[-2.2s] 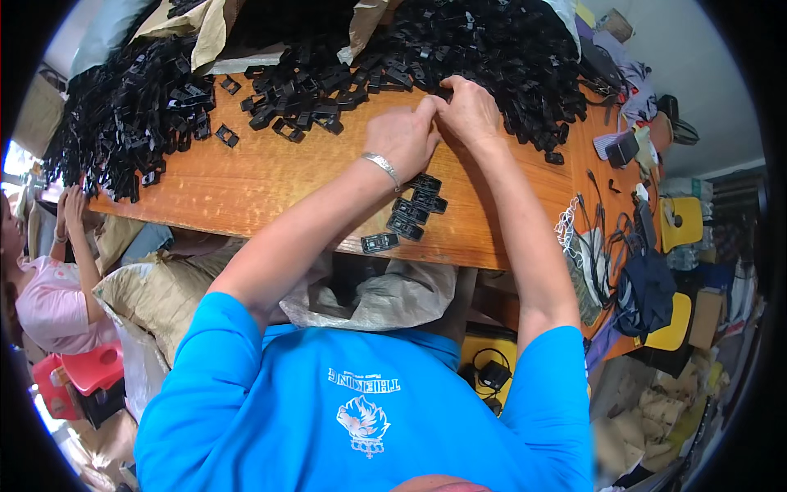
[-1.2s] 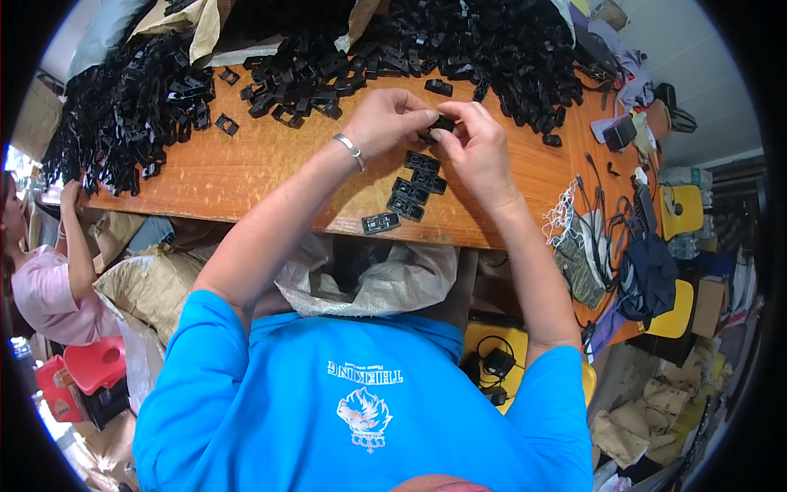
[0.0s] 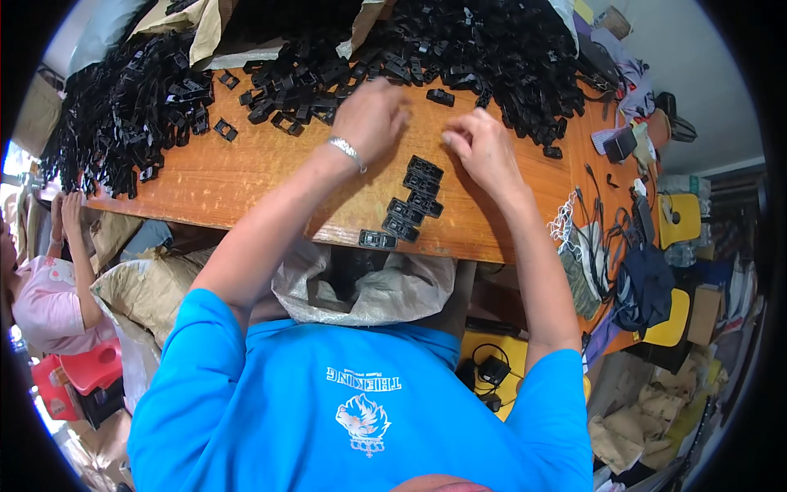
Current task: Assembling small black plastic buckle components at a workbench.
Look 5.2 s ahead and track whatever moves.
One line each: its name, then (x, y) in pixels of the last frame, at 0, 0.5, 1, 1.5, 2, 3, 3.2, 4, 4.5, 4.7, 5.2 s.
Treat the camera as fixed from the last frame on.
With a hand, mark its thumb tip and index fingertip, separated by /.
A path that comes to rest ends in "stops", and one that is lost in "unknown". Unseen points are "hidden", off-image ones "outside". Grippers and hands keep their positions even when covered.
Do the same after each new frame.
black plastic buckle: hidden hidden (410, 122) (410, 128) (410, 128) (421, 134) (428, 138) (428, 134) (429, 140) (428, 158) (425, 162)
black buckle lever piece: (440, 97) (448, 109) (460, 131) hidden hidden hidden hidden hidden hidden hidden hidden
left hand: (404, 114)/(405, 103) (400, 85)/(393, 79) (423, 106)/(417, 93) (429, 118)/(430, 102) (428, 104)/(417, 110) (412, 142)/(411, 123) (418, 145)/(420, 126) (414, 142)/(412, 126) (423, 131)/(410, 127) (419, 138)/(411, 128) (422, 110)/(417, 94)
right hand: (447, 137)/(450, 127) (446, 114)/(447, 99) (460, 136)/(461, 122) (450, 106)/(445, 99) (457, 108)/(454, 112) (467, 132)/(468, 116) (462, 136)/(463, 117) (432, 145)/(435, 127) (430, 152)/(433, 133) (442, 160)/(443, 144) (479, 103)/(486, 91)

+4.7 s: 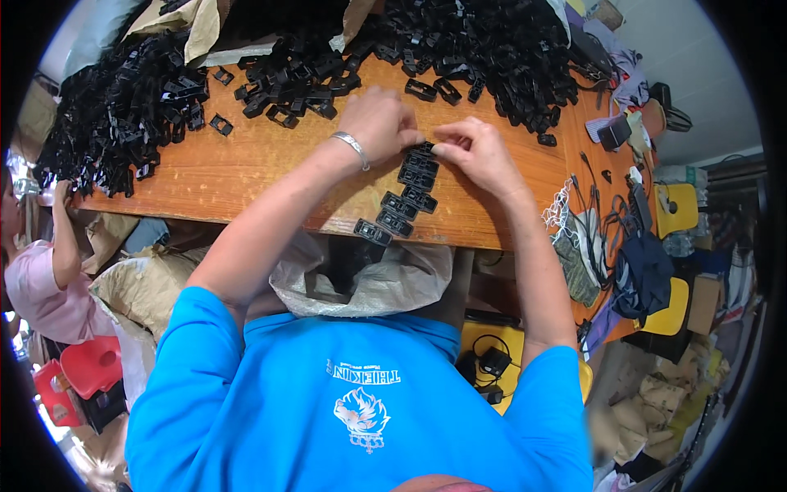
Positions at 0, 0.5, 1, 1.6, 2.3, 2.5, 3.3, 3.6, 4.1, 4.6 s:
black plastic buckle: (398, 207) (398, 207) (398, 207) (398, 207) (383, 246) hidden hidden hidden hidden hidden
black plastic buckle: (418, 199) (418, 199) (418, 199) (418, 199) (403, 225) hidden hidden hidden hidden hidden
black plastic buckle: (416, 180) (416, 180) (416, 180) (416, 180) (390, 208) (379, 229) stops
black plastic buckle: (419, 165) (419, 165) (419, 165) (419, 165) (386, 193) (374, 213) stops
black plastic buckle: (423, 149) (419, 153) (419, 153) (419, 153) (378, 170) (353, 197) stops
black plastic buckle: (421, 90) (425, 98) (431, 109) (424, 112) (377, 153) (361, 178) stops
black plastic buckle: hidden hidden hidden hidden (360, 63) (383, 77) (404, 119) (412, 119) (412, 130) (420, 126)
black buckle lever piece: hidden hidden hidden hidden hidden hidden (499, 121) (484, 126) (446, 127) hidden
left hand: (413, 129)/(405, 119) (416, 101)/(410, 86) (415, 118)/(412, 102) (419, 107)/(411, 104) (353, 96)/(354, 78) (371, 98)/(373, 82) (388, 111)/(392, 105) (412, 127)/(409, 109) (414, 128)/(422, 105) (418, 114)/(412, 117)
right hand: (437, 150)/(437, 134) (472, 94)/(479, 82) (433, 113)/(439, 99) (431, 118)/(431, 104) (391, 157)/(386, 146) (392, 168)/(391, 155) (503, 131)/(507, 121) (480, 127)/(490, 118) (447, 130)/(445, 131) (422, 132)/(425, 111)

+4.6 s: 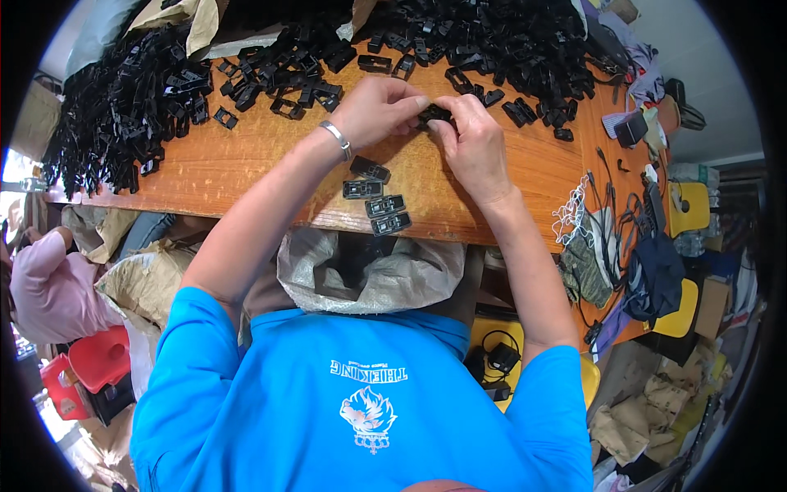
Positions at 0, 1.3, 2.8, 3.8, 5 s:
black plastic buckle: (433, 117) (413, 128) (412, 172) stops
black plastic buckle: hidden hidden (439, 106) (438, 124) (431, 153)
left hand: (431, 105)/(424, 107) (406, 113)/(398, 113) (433, 116)/(431, 92) (429, 115)/(419, 106) (433, 120)/(432, 102)
right hand: (435, 123)/(438, 101) (415, 133)/(424, 123) (448, 113)/(446, 95) (437, 133)/(447, 124) (459, 119)/(464, 108)

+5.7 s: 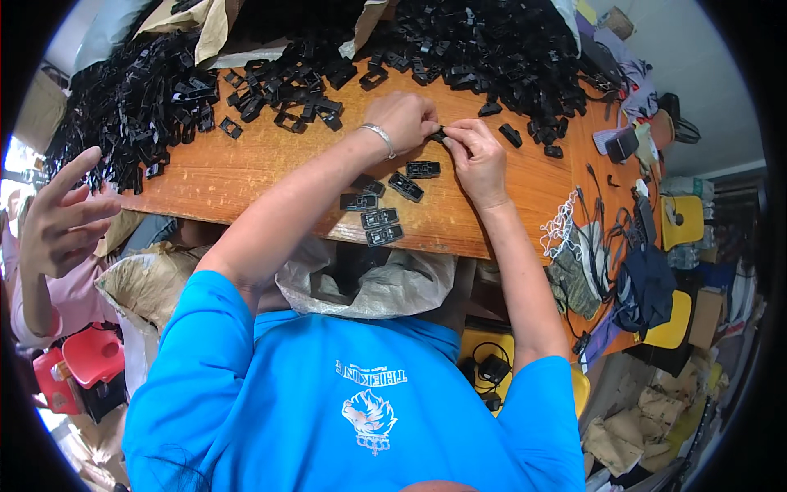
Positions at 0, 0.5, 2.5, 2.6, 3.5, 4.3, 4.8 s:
dark grey rectangular box: (621, 144) (621, 144) (159, 90) (156, 89) hidden hidden hidden
black plastic buckle: (439, 133) (435, 151) (435, 151) (435, 151) (435, 151) (435, 151) (401, 185)
black plastic buckle: hidden hidden hidden hidden (376, 72) (400, 111) (400, 154)
black buckle lever piece: (510, 135) (510, 135) (510, 135) (510, 135) (504, 132) (478, 145) (419, 173)
left hand: (435, 125)/(425, 123) (342, 164)/(345, 156) (342, 189)/(339, 173) (342, 189)/(339, 172) (372, 89)/(376, 77) (389, 117)/(394, 101) (388, 162)/(396, 142)
right hand: (447, 136)/(446, 130) (490, 217)/(489, 208) (173, 83)/(189, 73) (164, 85)/(183, 73) (503, 139)/(514, 130) (471, 151)/(481, 137) (418, 178)/(421, 162)

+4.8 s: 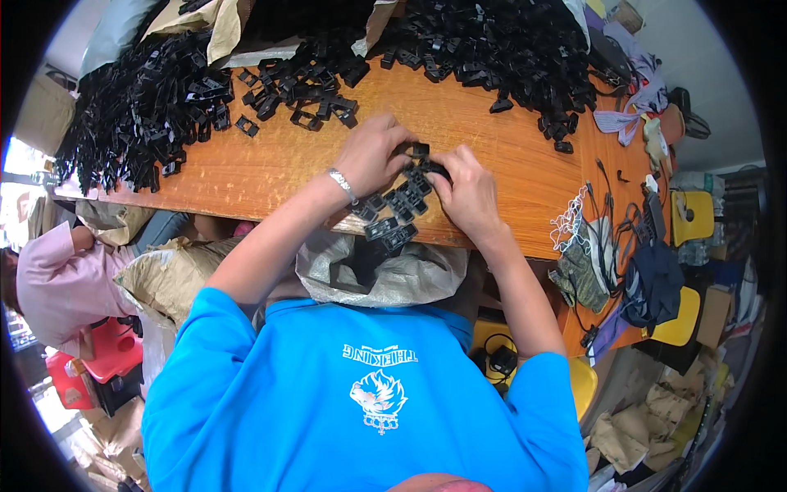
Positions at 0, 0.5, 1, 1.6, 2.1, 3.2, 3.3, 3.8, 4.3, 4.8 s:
black plastic buckle: hidden hidden hidden hidden (397, 135) (411, 158) (427, 161) (432, 192) (445, 143) (439, 145)
black plastic buckle: hidden hidden hidden hidden hidden hidden hidden (384, 145) (414, 143) (422, 157)
left hand: (403, 158)/(411, 139) (394, 160)/(393, 141) (398, 144)/(389, 143) (346, 122)/(357, 94) (383, 143)/(392, 120) (411, 152)/(408, 153) (415, 150)/(413, 150) (394, 120)/(398, 114) (399, 136)/(398, 128) (408, 166)/(420, 159)
right hand: (433, 174)/(435, 158) (409, 159)/(409, 144) (409, 162)/(405, 142) (387, 230)/(382, 212) (492, 119)/(497, 108) (415, 167)/(424, 148) (422, 163)/(430, 148) (427, 169)/(435, 174) (446, 161)/(456, 163) (451, 151)/(447, 139)

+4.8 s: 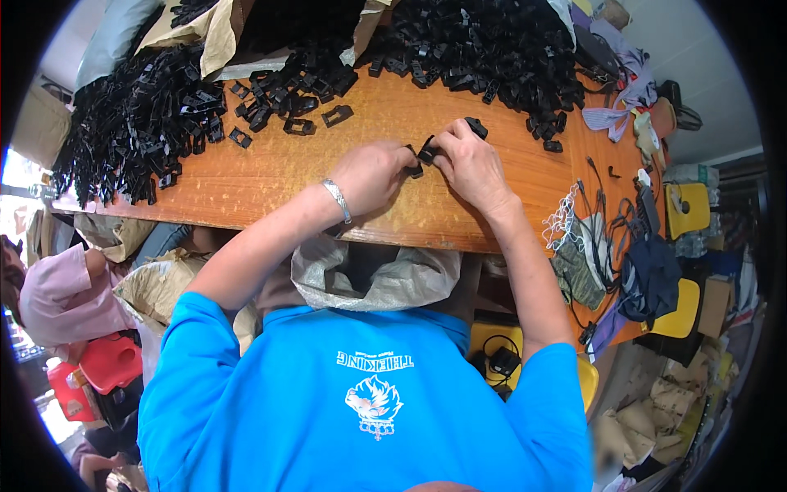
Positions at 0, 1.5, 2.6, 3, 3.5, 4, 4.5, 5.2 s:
black plastic buckle: (428, 150) (423, 131) (423, 131) (424, 132) (423, 156) (426, 135) (424, 150) (421, 158)
black plastic buckle: (412, 162) (412, 173) (407, 175) (404, 191) stops
black buckle lever piece: (476, 127) (473, 150) hidden hidden hidden hidden hidden hidden
black buckle lever piece: hidden hidden hidden hidden (444, 102) (439, 134) hidden hidden
left hand: (398, 172)/(410, 165) (396, 178)/(399, 160) (402, 165)/(391, 161) (419, 135)/(419, 120) (418, 153)/(417, 129) (428, 145)/(420, 129) (411, 156)/(410, 138) (414, 153)/(406, 147)
right hand: (440, 156)/(435, 144) (479, 148)/(473, 136) (410, 187)/(413, 167) (463, 113)/(465, 95) (441, 114)/(447, 101) (432, 136)/(435, 123) (432, 155)/(430, 138) (428, 165)/(426, 149)

